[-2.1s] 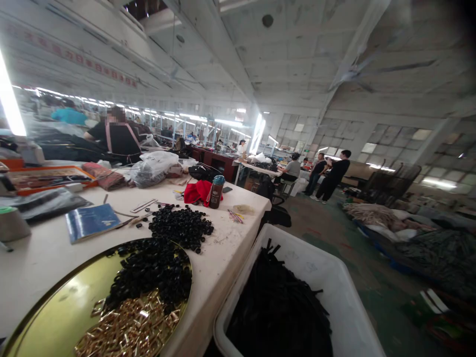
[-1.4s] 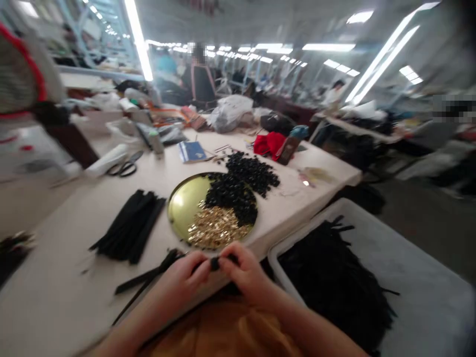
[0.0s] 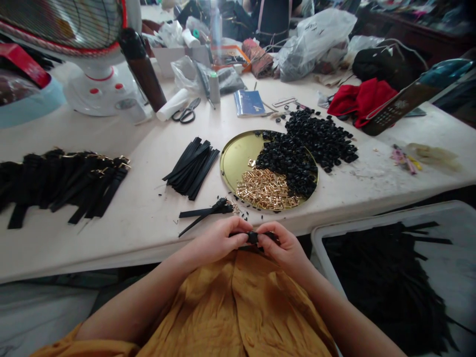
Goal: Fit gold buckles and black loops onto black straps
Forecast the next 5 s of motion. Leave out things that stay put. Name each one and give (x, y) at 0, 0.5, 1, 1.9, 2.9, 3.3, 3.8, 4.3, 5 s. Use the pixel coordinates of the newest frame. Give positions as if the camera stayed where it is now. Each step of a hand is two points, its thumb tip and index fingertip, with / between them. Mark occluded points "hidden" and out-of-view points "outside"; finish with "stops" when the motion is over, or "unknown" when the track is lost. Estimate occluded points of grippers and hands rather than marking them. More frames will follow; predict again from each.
left hand: (247, 237)/(253, 232) (252, 241)/(253, 243) (252, 242)/(248, 250) (253, 245)/(251, 241) (242, 240)/(242, 243) (244, 239)/(243, 242) (246, 243)/(246, 249) (248, 247)/(248, 248) (248, 243)/(248, 249)
right hand: (259, 236)/(257, 236) (257, 242)/(257, 244) (255, 244)/(255, 245) (254, 241)/(253, 238) (257, 243)/(254, 242) (255, 245)/(252, 244) (255, 244)/(252, 247) (258, 244)/(253, 237) (254, 236)/(246, 231)

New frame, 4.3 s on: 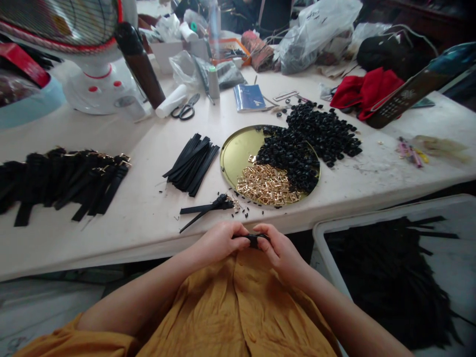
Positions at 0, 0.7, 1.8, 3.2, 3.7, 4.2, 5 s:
black strap with gold buckle: (252, 239) (249, 234) (224, 200) hidden hidden hidden hidden
small bunch of black buckled straps: (207, 207) (207, 207) (222, 200) (77, 173) hidden hidden hidden
black strap: hidden hidden hidden hidden (184, 133) (240, 216) (244, 219)
left hand: (248, 242)/(249, 244) (249, 238)/(249, 244) (212, 203)/(214, 204) (142, 162)/(134, 148) (190, 142)/(188, 145) (244, 209)/(244, 205) (260, 201)/(267, 195)
right hand: (259, 240)/(253, 233) (254, 231)/(246, 227) (235, 207)/(233, 193) (229, 214)/(223, 210) (242, 213)/(236, 204) (281, 199)/(281, 211) (291, 180)/(294, 179)

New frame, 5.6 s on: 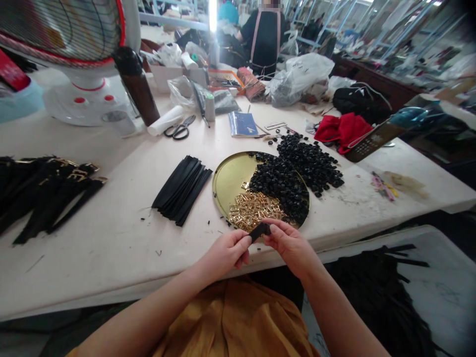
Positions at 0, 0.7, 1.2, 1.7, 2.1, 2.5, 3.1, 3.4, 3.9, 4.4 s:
black strap: (254, 235) (254, 237) (229, 227) (238, 230) (236, 237) (237, 252) (245, 244) (246, 243) (251, 245) (245, 232)
gold buckle: hidden hidden (262, 203) (253, 226) (256, 235) (257, 238) (242, 243) (244, 250) (242, 241) hidden
small black loop: (266, 229) (247, 239) hidden hidden hidden hidden hidden hidden hidden hidden
left hand: (254, 240)/(253, 251) (246, 246)/(251, 230) (237, 221)/(234, 231) (252, 226)/(247, 229) (244, 238)/(243, 247) (244, 251)/(244, 262) (250, 249)/(245, 255) (249, 249)/(243, 256) (253, 246)/(240, 252) (251, 233)/(247, 244)
right hand: (271, 226)/(264, 221) (249, 240)/(248, 238) (266, 201)/(268, 202) (256, 224)/(251, 222) (257, 235)/(254, 223) (261, 234)/(255, 225) (248, 248)/(247, 245) (251, 245)/(250, 253) (250, 249)/(250, 252) (296, 207)/(295, 206)

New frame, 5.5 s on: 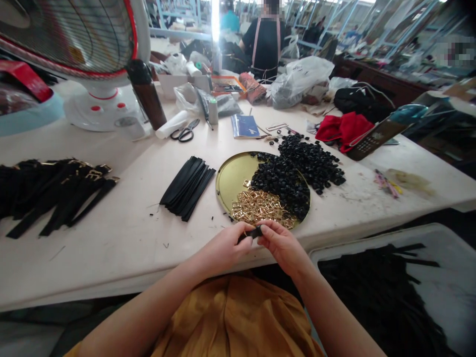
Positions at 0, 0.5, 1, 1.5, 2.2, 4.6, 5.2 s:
black strap: (248, 235) (249, 232) (247, 247) (247, 252) (247, 253) (238, 246) (206, 228)
gold buckle: (245, 234) (249, 234) (256, 248) (266, 244) (264, 250) hidden (235, 231)
left hand: (251, 238)/(257, 239) (250, 236)/(246, 228) (252, 249)/(246, 251) (250, 260)/(247, 256) (249, 259)/(247, 263) (239, 244)/(238, 240) (202, 193)/(197, 191)
right hand: (261, 229)/(259, 226) (263, 229)/(256, 231) (256, 248)/(251, 251) (256, 245)/(259, 238) (254, 247)/(254, 248) (236, 242)/(233, 237) (241, 234)/(239, 230)

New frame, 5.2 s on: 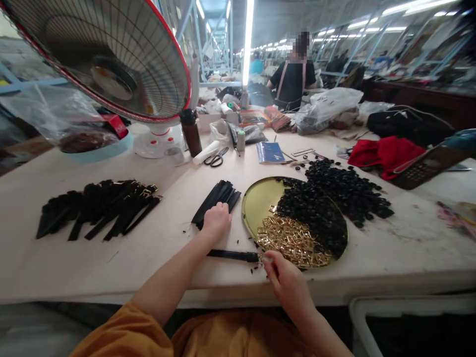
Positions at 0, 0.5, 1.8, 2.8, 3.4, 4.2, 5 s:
black strap: (220, 205) (278, 265) (270, 294) (272, 315) (286, 277) (289, 283) (269, 258)
small black loop: hidden hidden (302, 257) (300, 264) (302, 267) (298, 277) hidden
left hand: (230, 214)/(225, 211) (261, 267)/(274, 254) (289, 272)/(296, 258) (293, 289)/(305, 281) (287, 280)/(295, 271) (290, 285)/(291, 306) (276, 250)/(274, 264)
right hand: (269, 261)/(266, 257) (299, 257)/(291, 254) (306, 253)/(302, 250) (304, 262)/(300, 256) (306, 264)/(301, 259) (296, 280)/(295, 274) (314, 236)/(310, 236)

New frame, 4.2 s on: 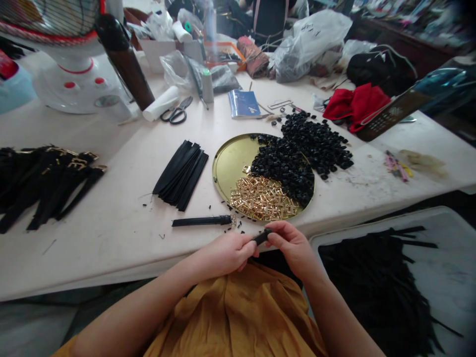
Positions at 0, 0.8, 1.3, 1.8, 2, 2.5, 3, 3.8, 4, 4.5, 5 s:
black strap: (257, 241) (238, 222) (239, 219) (235, 223) (229, 219) (232, 218) (242, 222) (247, 230) (243, 229) (244, 219) (242, 216)
gold buckle: hidden hidden hidden hidden (268, 196) (247, 218) (256, 209) (243, 229) (241, 225) hidden hidden
small black loop: hidden hidden hidden hidden hidden hidden hidden hidden hidden (286, 184) (262, 206)
left hand: (258, 243)/(259, 260) (245, 213)/(244, 226) (249, 212)/(248, 221) (245, 219)/(245, 226) (241, 214)/(241, 221) (244, 217)/(243, 224) (245, 223)/(244, 235) (251, 235)/(242, 244) (252, 234)/(240, 239) (253, 220)/(250, 228) (251, 214)/(252, 223)
right hand: (264, 237)/(264, 231) (283, 194)/(279, 194) (278, 191)/(279, 193) (281, 187)/(278, 191) (265, 196)/(267, 200) (242, 225)/(245, 219) (259, 210)/(260, 207) (252, 232)/(254, 234) (254, 235)/(250, 237) (289, 186)/(288, 186) (266, 204)/(264, 206)

